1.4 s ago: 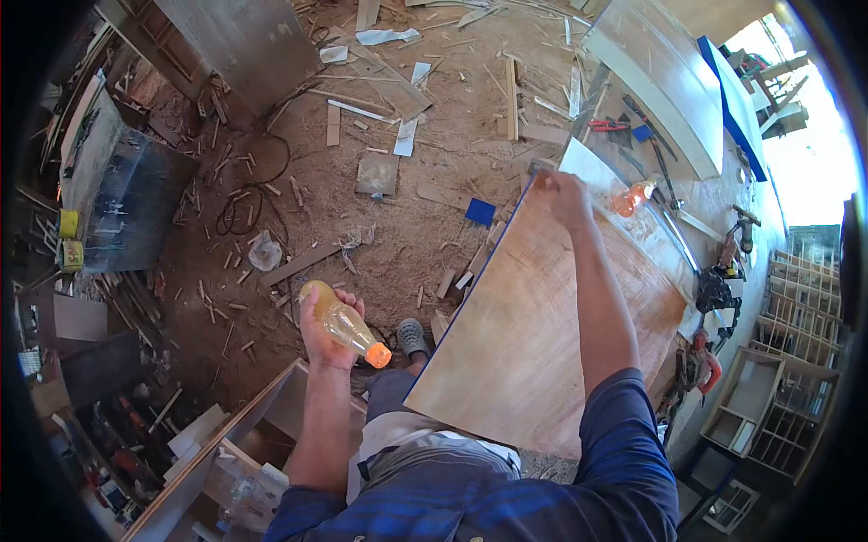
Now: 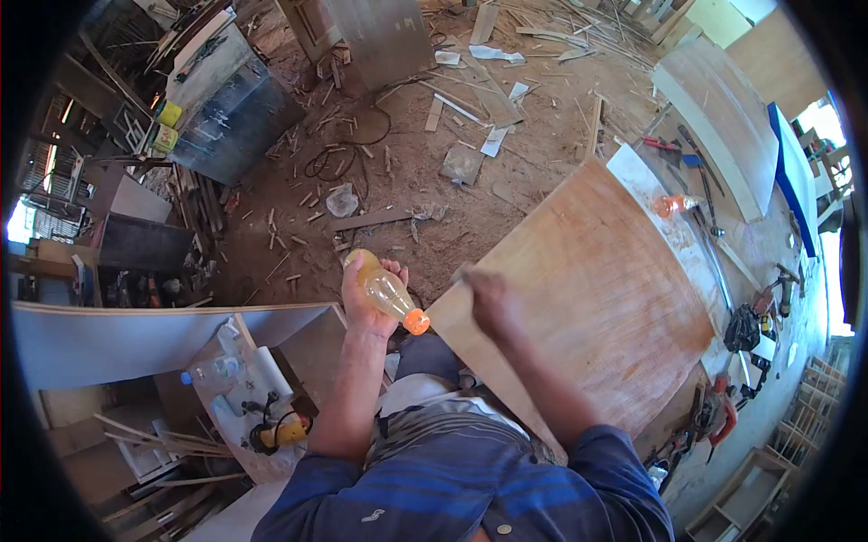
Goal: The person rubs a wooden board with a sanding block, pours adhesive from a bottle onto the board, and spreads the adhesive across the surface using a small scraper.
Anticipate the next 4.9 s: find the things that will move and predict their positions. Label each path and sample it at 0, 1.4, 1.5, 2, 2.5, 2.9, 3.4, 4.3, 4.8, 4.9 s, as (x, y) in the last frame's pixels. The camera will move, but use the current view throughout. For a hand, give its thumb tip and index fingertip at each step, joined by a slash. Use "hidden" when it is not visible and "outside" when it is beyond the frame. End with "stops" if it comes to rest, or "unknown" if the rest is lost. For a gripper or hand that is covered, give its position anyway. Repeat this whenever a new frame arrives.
adhesive bottle with orange cap: (385, 290) (440, 330) (463, 332) (528, 344) (514, 350) (497, 324) (400, 216) (435, 159) (474, 90) (483, 82)
small dark square scraper: (462, 274) (617, 433) (650, 426) (676, 407) (622, 427) (568, 405) (396, 208) (446, 188) (465, 111) (474, 105)
left hand: (355, 254)/(375, 261) (435, 293)/(444, 304) (460, 296)/(467, 306) (541, 305)/(541, 315) (508, 306)/(517, 316) (475, 285)/(494, 296) (376, 195)/(396, 200) (428, 139)/(462, 160) (477, 82)/(489, 95) (485, 75)/(497, 89)
right hand: (479, 291)/(469, 273) (620, 433)/(618, 433) (644, 435)/(643, 429) (674, 414)/(677, 404) (619, 431)/(624, 420) (570, 413)/(575, 396) (394, 252)/(391, 204) (571, 322)/(584, 311) (532, 276)/(542, 277) (526, 307)/(529, 308)

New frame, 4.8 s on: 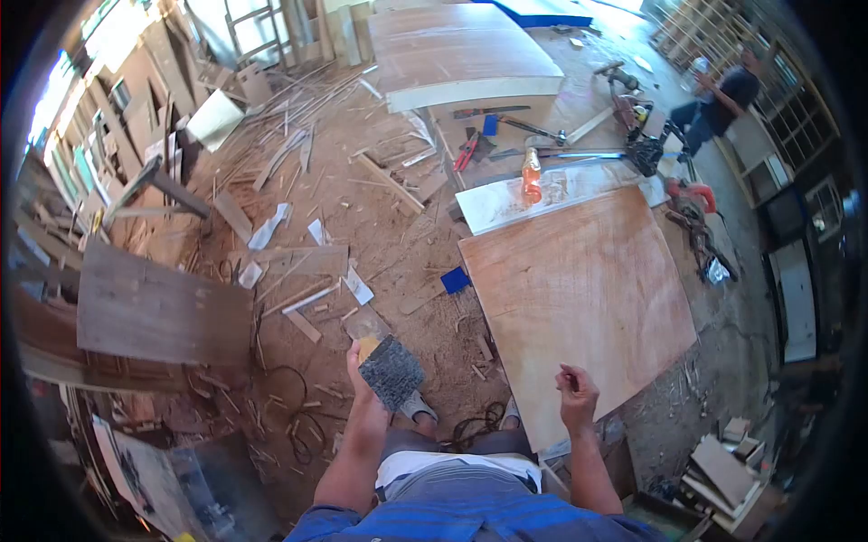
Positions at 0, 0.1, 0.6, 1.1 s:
adhesive bottle with orange cap: (369, 351) (359, 334) (408, 241) hidden
small dark square scraper: (391, 373) (382, 357) (424, 268) (466, 183)
left hand: (357, 340)/(383, 341) (349, 324)/(374, 325) (405, 233)/(426, 239) (458, 170)/(468, 175)
right hand: (563, 379)/(566, 370) (579, 389)/(580, 384) (581, 445)/(557, 437) (577, 447)/(551, 445)

